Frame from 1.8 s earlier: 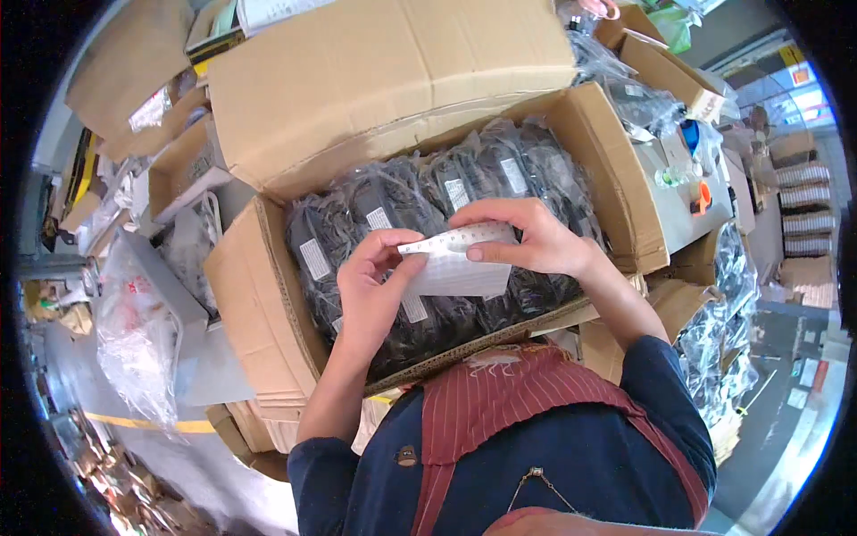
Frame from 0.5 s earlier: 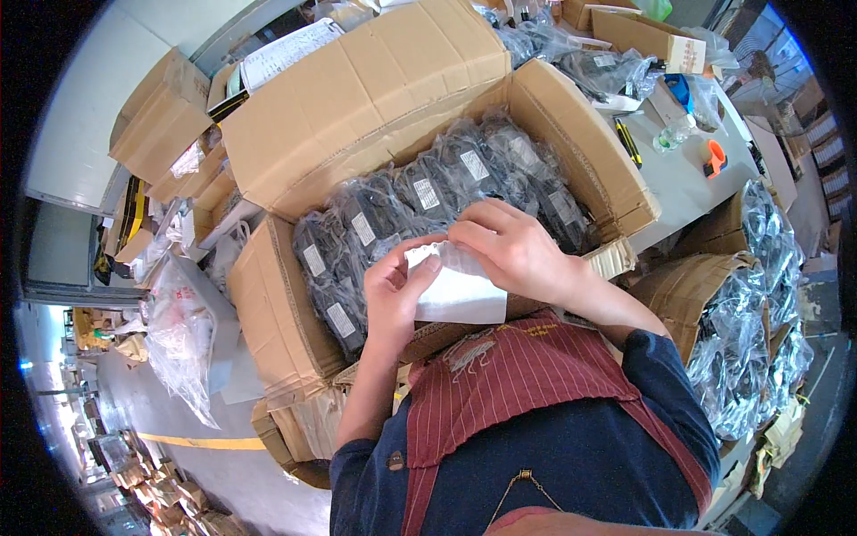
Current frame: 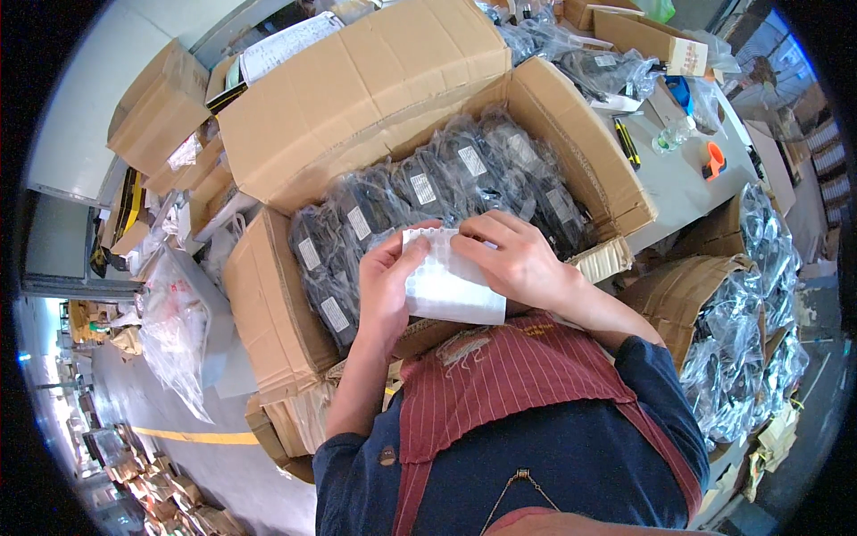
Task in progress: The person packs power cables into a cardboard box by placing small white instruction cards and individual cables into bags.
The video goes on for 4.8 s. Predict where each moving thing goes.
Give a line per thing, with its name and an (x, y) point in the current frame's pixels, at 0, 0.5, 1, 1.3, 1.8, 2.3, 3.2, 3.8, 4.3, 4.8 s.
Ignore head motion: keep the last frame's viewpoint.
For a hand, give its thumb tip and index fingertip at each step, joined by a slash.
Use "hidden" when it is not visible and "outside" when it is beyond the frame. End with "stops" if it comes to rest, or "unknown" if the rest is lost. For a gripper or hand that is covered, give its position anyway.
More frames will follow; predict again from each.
white sticker sheet: (453, 281) (434, 255) (338, 160) (359, 162) stops
bagged black power cable: (469, 161) (469, 161) (469, 161) (469, 161) (469, 161) (481, 169) (511, 230) (483, 255) (491, 251) (492, 251)
left hand: (426, 243)/(435, 226) (403, 220)/(409, 204) (310, 134)/(296, 116) (350, 145)/(352, 117) (469, 142)/(444, 129) (477, 152)/(471, 113) (524, 246)/(522, 237) (509, 214)/(513, 210) (506, 209)/(508, 201) (505, 210)/(507, 203)
right hand: (477, 260)/(461, 241) (509, 195)/(497, 193) (539, 174)/(533, 176) (547, 169)/(540, 170) (576, 162)/(568, 160) (587, 164)/(578, 162) (582, 165)/(574, 163) (563, 172)/(551, 176) (533, 188)/(532, 184) (526, 189)/(531, 183)

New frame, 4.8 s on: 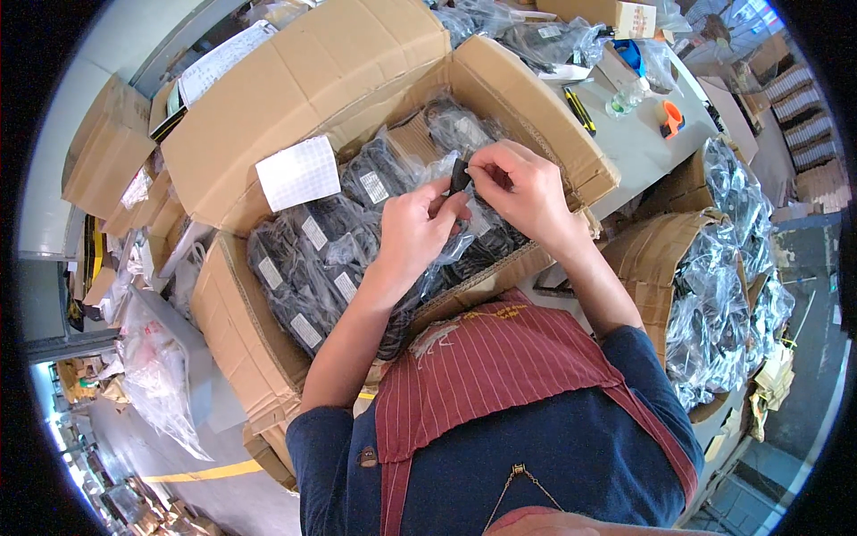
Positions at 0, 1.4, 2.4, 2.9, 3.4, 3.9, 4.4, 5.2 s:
bagged black power cable: (453, 241) (603, 222) hidden hidden hidden hidden hidden hidden
bagged black power cable: (458, 126) (458, 126) (458, 126) (498, 145) (394, 191) (392, 258) (405, 263) (426, 282)
left hand: (460, 198)/(462, 190) (513, 174)/(520, 149) (499, 200)/(525, 185) (479, 167)/(474, 129) (340, 146)/(363, 148) (355, 299)/(362, 323) (406, 201)/(405, 194) (415, 222)/(431, 204)
right hand: (479, 173)/(483, 167) (658, 251)/(632, 289) (708, 238)/(701, 238) (691, 222)/(684, 219) (679, 210)/(671, 200) (641, 181)/(628, 176) (577, 185)/(559, 175) (455, 190)/(458, 167)

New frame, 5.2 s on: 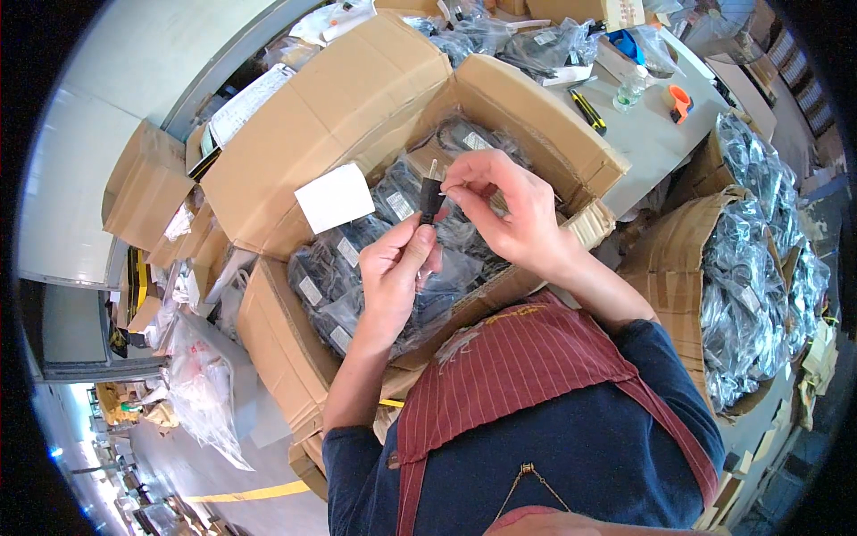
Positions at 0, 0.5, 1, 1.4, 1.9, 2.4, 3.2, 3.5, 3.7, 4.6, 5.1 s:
bagged black power cable: (446, 281) (445, 283) (441, 290) (427, 277) (631, 179) hidden hidden hidden hidden hidden hidden
bagged black power cable: (475, 139) (475, 139) (475, 139) (475, 139) (475, 139) (475, 139) (501, 140) (454, 184) (422, 237) (482, 306) (495, 309)
left hand: (428, 226)/(444, 211) (430, 226)/(444, 212) (434, 238)/(451, 225) (403, 209)/(416, 195) (466, 164)/(474, 144) (461, 178)/(460, 168) (476, 158)/(488, 124) (452, 175)/(425, 129) (403, 242)/(373, 182) (508, 227)/(509, 207) (507, 215)/(518, 207)
right hand: (459, 194)/(457, 172) (470, 202)/(460, 181) (459, 195)/(457, 159) (459, 272)/(446, 240) (691, 153)/(677, 170) (799, 340)/(797, 334) (747, 243)/(745, 229) (600, 211)/(589, 193) (538, 200)/(521, 189) (517, 230)/(539, 225) (542, 193)/(524, 158)

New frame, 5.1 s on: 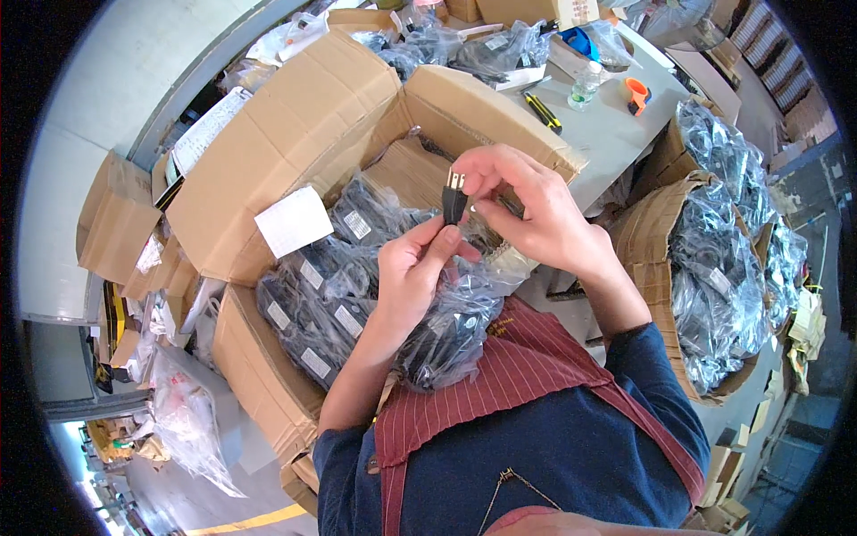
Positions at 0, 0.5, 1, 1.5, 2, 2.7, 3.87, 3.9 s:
bagged black power cable: (451, 322) (451, 326) (450, 326) (450, 331) (449, 330) (451, 320) (786, 191) (751, 158)
left hand: (455, 227)/(468, 217) (454, 226)/(470, 238) (451, 229)/(470, 229) (454, 231)/(473, 236) (454, 244)/(472, 242) (428, 244)/(451, 237) (384, 221)/(380, 194) (382, 224)/(377, 198)
right hand: (488, 202)/(465, 170) (479, 197)/(459, 167) (476, 202)/(461, 170) (468, 226)/(454, 187) (476, 201)/(472, 180) (477, 220)/(462, 209) (749, 170)/(745, 171) (735, 174)/(732, 175)

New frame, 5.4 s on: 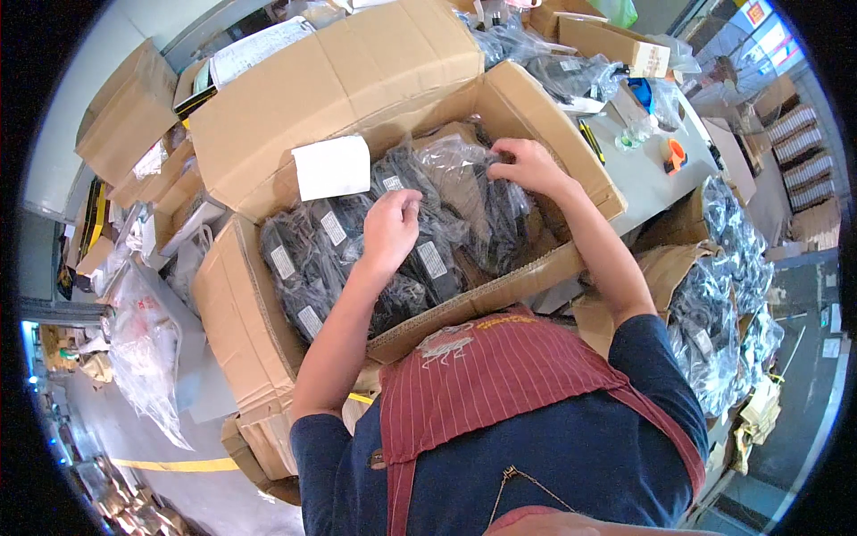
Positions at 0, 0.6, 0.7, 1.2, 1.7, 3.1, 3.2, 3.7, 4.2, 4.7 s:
white sticker sheet: (331, 167) (331, 167) (331, 167) (331, 167) (331, 167) (345, 166) (362, 151) (463, 175) (465, 182) (462, 186)
bagged black power cable: (485, 201) (507, 150) (485, 185) (443, 215) (464, 245) (442, 256) (447, 253) (468, 249) (490, 250) (473, 248)
left hand: (415, 204)/(417, 198) (412, 180)/(428, 170) (381, 170)/(430, 159) (337, 173)/(382, 158) (449, 206)/(457, 201) (423, 188)/(445, 195) (424, 188)/(444, 194) (424, 189)/(435, 189) (423, 196)/(433, 193) (427, 196)/(435, 193)
right hand: (490, 173)/(496, 159) (568, 139)/(576, 125) (542, 156)/(549, 143) (503, 168)/(508, 153) (489, 158)/(484, 136) (370, 146)/(367, 141) (391, 134)/(386, 124) (496, 187)/(484, 165) (473, 152)/(470, 142) (453, 157)/(454, 151)

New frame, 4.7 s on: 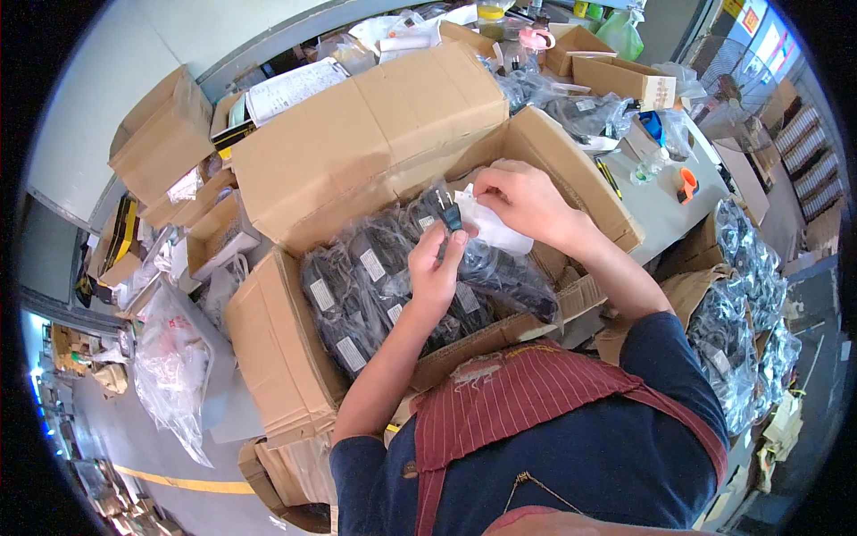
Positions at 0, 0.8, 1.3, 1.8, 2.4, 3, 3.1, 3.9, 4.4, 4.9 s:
white sticker sheet: (493, 225) (503, 226) (509, 226) (509, 192) stops
bagged black power cable: (509, 279) (511, 284) (511, 286) (532, 284) (680, 249) (785, 368) (774, 385) hidden hidden hidden
bagged black power cable: (426, 224) (426, 224) (426, 224) (426, 224) (426, 224) (426, 224) (426, 224) (426, 224) (444, 236) (414, 261)
left hand: (463, 234)/(469, 232) (464, 231)/(455, 247) (473, 240)/(472, 240) (499, 241)/(505, 226) (550, 213)/(561, 174) (456, 256)/(461, 229) (460, 257)/(465, 231) (442, 232)/(412, 204) (453, 206)/(426, 181) (355, 239)/(338, 239)
right hand: (485, 199)/(486, 193) (464, 214)/(458, 204) (475, 175)/(491, 175) (522, 279)/(523, 256) (713, 218)/(702, 220) (804, 368)/(799, 373) (783, 389)/(780, 393) (705, 269)/(694, 269) (560, 222)/(548, 227) (585, 204)/(568, 204)

